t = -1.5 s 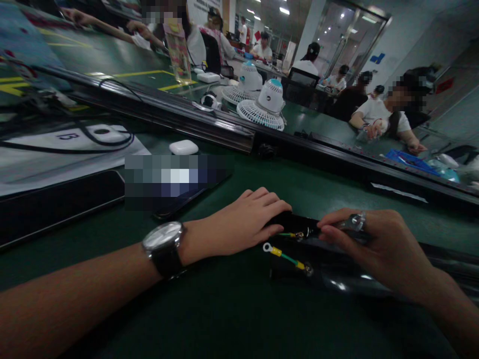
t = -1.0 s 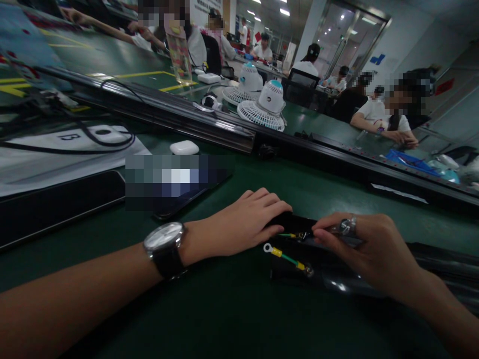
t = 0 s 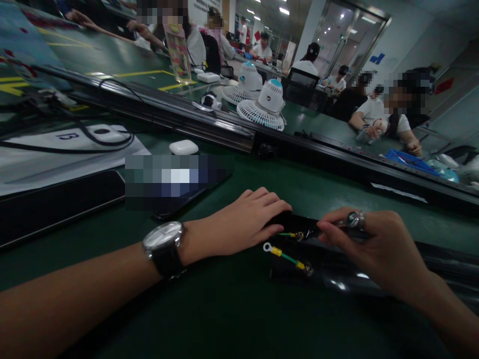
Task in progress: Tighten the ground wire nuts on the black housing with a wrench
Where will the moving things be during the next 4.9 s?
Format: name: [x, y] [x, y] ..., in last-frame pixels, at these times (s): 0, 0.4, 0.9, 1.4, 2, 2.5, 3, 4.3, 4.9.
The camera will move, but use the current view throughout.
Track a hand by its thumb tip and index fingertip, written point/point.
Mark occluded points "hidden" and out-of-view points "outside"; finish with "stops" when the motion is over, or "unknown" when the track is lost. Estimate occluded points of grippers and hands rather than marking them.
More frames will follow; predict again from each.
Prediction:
silver open-end wrench: [339, 225] [336, 226] [332, 229] [345, 230] [338, 227] [347, 242] [340, 224] [341, 223] [334, 226]
right hand: [323, 228]/[320, 233] [321, 226]/[318, 233] [315, 230]/[313, 235] [334, 234]/[326, 231] [323, 230]/[320, 235] [335, 250]/[321, 247] [326, 228]/[323, 233] [327, 225]/[325, 233] [320, 229]/[319, 236]

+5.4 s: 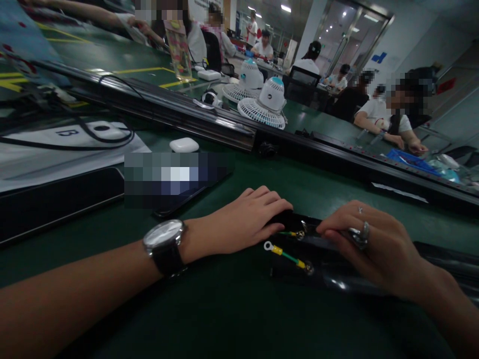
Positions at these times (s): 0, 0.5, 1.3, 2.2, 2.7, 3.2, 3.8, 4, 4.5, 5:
silver open-end wrench: [341, 233] [345, 222] [347, 236] [334, 234] [354, 224] [335, 224] [350, 236] [361, 234] [384, 258] [388, 255]
left hand: [283, 229]/[292, 216] [283, 229]/[292, 216] [283, 229]/[292, 216] [282, 229]/[292, 216] [285, 225]/[295, 211] [280, 227]/[292, 214] [283, 229]/[295, 214] [283, 224]/[301, 213] [285, 228]/[296, 225] [291, 218]/[302, 224]
right hand: [330, 237]/[319, 239] [329, 222]/[328, 228] [333, 239]/[325, 241] [321, 238]/[316, 242] [346, 226]/[337, 229] [323, 224]/[323, 230] [340, 241]/[332, 240] [347, 232]/[341, 234] [381, 253]/[375, 256] [386, 248]/[378, 252]

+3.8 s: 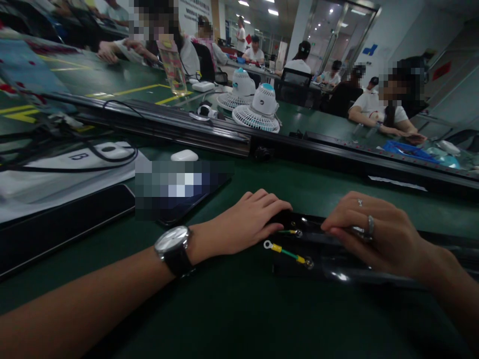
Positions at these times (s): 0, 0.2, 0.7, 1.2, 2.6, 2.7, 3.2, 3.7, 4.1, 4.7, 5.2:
silver open-end wrench: [342, 229] [352, 226] [377, 247] [380, 244] [362, 253] [363, 253] [360, 254] [357, 256] stops
left hand: [282, 228]/[293, 213] [282, 223]/[298, 212] [284, 227]/[294, 224] [289, 217]/[300, 222] [297, 234]/[298, 231] [297, 235]/[298, 232] [292, 224]/[306, 230] [293, 222]/[297, 226] [296, 229]/[299, 232] [296, 231]/[299, 232] [293, 227]/[308, 225]
right hand: [334, 235]/[326, 235] [339, 226]/[334, 228] [374, 243]/[368, 247] [377, 238]/[370, 242] [364, 247]/[355, 256] [364, 247]/[355, 257] [358, 250]/[350, 257] stops

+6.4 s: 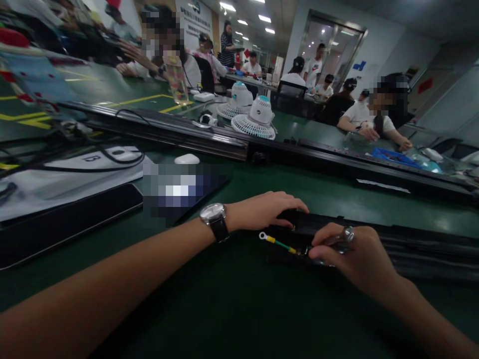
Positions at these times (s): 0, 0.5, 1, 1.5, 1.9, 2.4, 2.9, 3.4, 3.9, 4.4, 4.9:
silver open-end wrench: [329, 245] [328, 251] [331, 256] [334, 256] [331, 253] [343, 236] [331, 232] [332, 240] [330, 243] [333, 243] [338, 257]
right hand: [307, 249]/[313, 252] [307, 256]/[311, 259] [307, 259]/[312, 260] [309, 257]/[318, 261] [309, 253]/[317, 260] [322, 239]/[326, 247] [318, 242]/[319, 242] [321, 248]/[315, 248] [321, 249]/[310, 246] [324, 251]/[314, 245] [332, 258]/[314, 260]

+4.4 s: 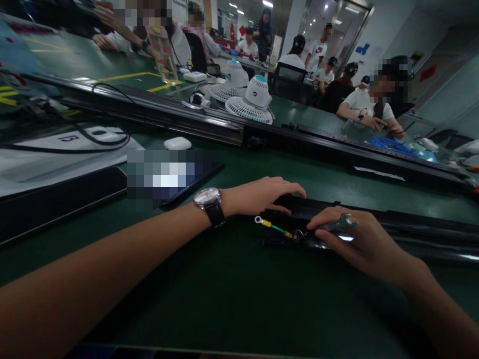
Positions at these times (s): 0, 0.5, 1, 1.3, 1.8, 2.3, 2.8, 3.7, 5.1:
silver open-end wrench: [328, 227] [332, 240] [332, 226] [328, 228] [334, 224] [328, 229] [335, 223] [329, 230] [328, 224]
right hand: [319, 235]/[309, 229] [326, 241]/[308, 243] [320, 232]/[315, 230] [316, 234]/[311, 232] [325, 232]/[317, 228] [315, 235]/[312, 233] [324, 230]/[319, 228] [316, 235]/[313, 235] [312, 233]/[308, 230]

